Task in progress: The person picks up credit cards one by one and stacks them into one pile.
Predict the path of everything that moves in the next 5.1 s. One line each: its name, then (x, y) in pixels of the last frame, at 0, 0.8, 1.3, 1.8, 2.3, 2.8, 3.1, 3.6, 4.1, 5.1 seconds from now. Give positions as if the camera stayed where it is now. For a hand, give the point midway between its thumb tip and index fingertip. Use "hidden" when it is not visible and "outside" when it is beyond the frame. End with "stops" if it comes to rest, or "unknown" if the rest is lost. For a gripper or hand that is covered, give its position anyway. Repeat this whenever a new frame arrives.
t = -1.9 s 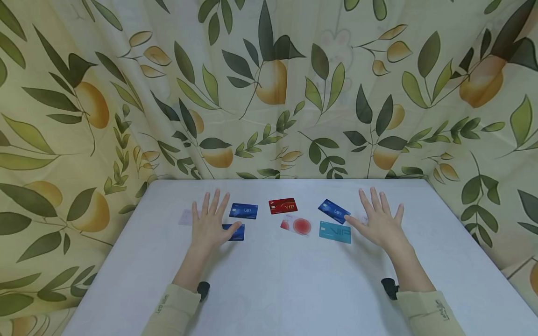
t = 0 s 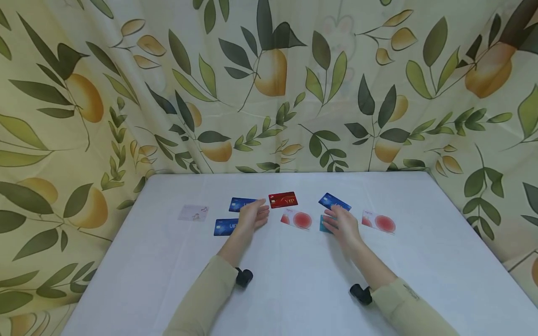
white card with red circles: (296, 218) (296, 218) (296, 219) (297, 219) (296, 219) (296, 220) (297, 221) (297, 218) (292, 226) (281, 241)
left hand: (274, 200) (282, 203) (284, 207) (284, 207) (283, 207) (286, 210) (290, 213) (292, 216) (288, 223) (277, 241)
right hand: (344, 206) (332, 216) (332, 215) (333, 213) (332, 211) (328, 214) (326, 215) (322, 218) (318, 225) (304, 242)

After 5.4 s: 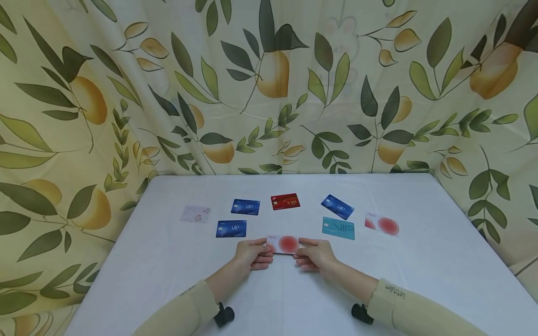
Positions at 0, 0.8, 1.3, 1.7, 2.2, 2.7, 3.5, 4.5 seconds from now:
left hand: (278, 243) (278, 243) (279, 243) (280, 244) (280, 244) (279, 244) (277, 242) (300, 227)
right hand: (307, 244) (306, 244) (306, 245) (306, 244) (306, 245) (306, 245) (308, 243) (352, 223)

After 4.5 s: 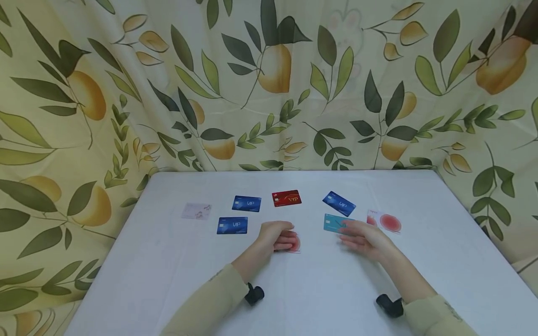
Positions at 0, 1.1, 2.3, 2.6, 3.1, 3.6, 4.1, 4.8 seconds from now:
left hand: (302, 225) (325, 212) (329, 213) (329, 212) (329, 212) (329, 213) (330, 214) (333, 219)
right hand: (354, 221) (376, 218) (375, 217) (375, 217) (374, 216) (374, 218) (373, 219) (367, 223)

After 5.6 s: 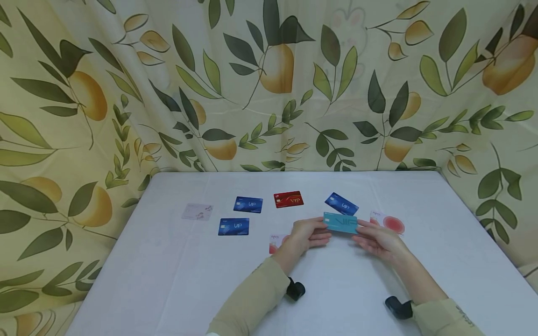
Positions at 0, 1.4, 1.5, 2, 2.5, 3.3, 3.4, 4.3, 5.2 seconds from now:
teal VIP card: (340, 222) (299, 234) (296, 235) (289, 239) (287, 242) stops
left hand: (334, 220) (294, 233) (291, 234) (284, 238) stops
right hand: (368, 221) (325, 232) (322, 233) (314, 238) (311, 242) stops

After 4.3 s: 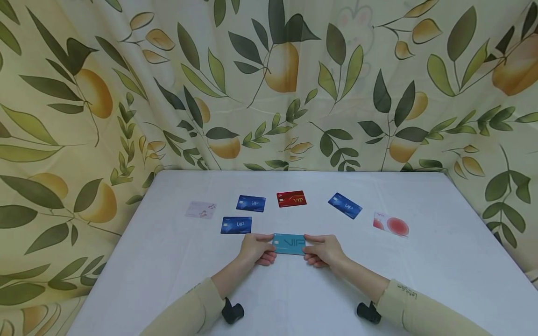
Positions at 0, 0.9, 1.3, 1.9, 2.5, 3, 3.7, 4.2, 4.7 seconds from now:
left hand: (285, 241) (284, 240) (282, 240) (282, 239) (279, 227) (279, 201) (283, 195) stops
right hand: (313, 242) (312, 241) (316, 237) (318, 235) (322, 219) (329, 193) (328, 187) (322, 188) (322, 189)

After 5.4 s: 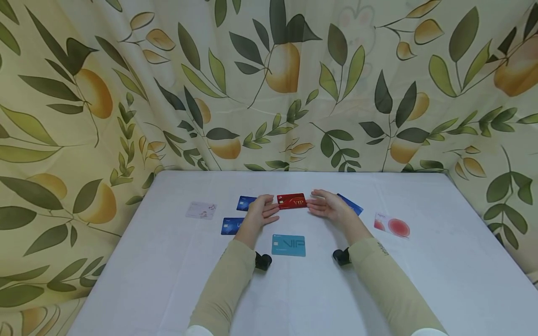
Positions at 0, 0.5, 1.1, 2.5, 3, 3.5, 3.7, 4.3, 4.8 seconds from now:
red VIP card: (292, 201) (292, 201) (293, 203) (291, 203) (292, 206) (291, 217) (292, 224) (290, 237) (289, 242)
left hand: (283, 197) (282, 197) (283, 197) (288, 203) (287, 207) (287, 218) (286, 223) (284, 237) (283, 242)
right hand: (323, 191) (324, 192) (323, 194) (317, 202) (317, 206) (317, 217) (317, 224) (316, 238) (314, 243)

